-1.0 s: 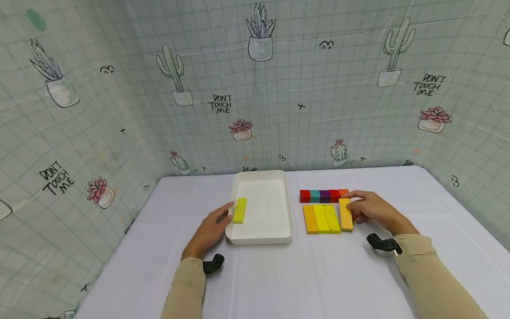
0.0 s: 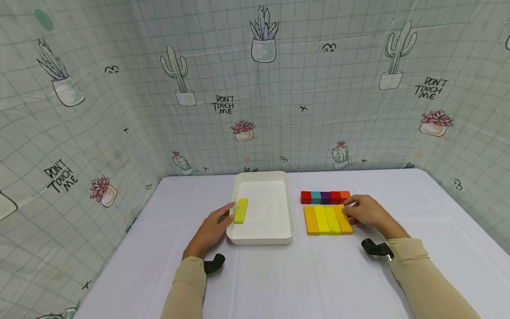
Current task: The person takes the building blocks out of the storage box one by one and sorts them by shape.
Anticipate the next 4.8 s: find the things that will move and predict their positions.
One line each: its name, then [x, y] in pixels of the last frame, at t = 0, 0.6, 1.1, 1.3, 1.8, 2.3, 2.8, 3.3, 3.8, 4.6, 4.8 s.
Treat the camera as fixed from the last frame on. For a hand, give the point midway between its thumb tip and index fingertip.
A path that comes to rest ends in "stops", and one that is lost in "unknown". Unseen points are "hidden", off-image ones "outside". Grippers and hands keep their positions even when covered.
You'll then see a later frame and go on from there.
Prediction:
right hand: [343, 208] [340, 197] [321, 191] [309, 189] [282, 187] [263, 192] [252, 199] [248, 201] [247, 205] [247, 201] [250, 199]

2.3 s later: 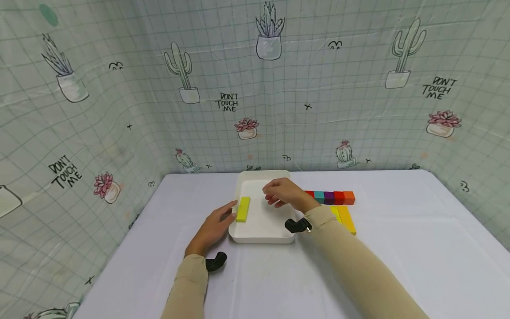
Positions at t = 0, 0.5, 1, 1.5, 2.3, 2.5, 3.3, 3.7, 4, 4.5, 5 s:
yellow long rectangular block: [243, 209] [243, 209] [243, 209] [244, 208] [244, 207] [247, 204] [258, 196] [264, 194] [270, 193] [278, 193] [298, 193]
right hand: [266, 191] [254, 198] [251, 200] [250, 204] [250, 200] [253, 198] [262, 187] [269, 186] [274, 185] [283, 184] [302, 183]

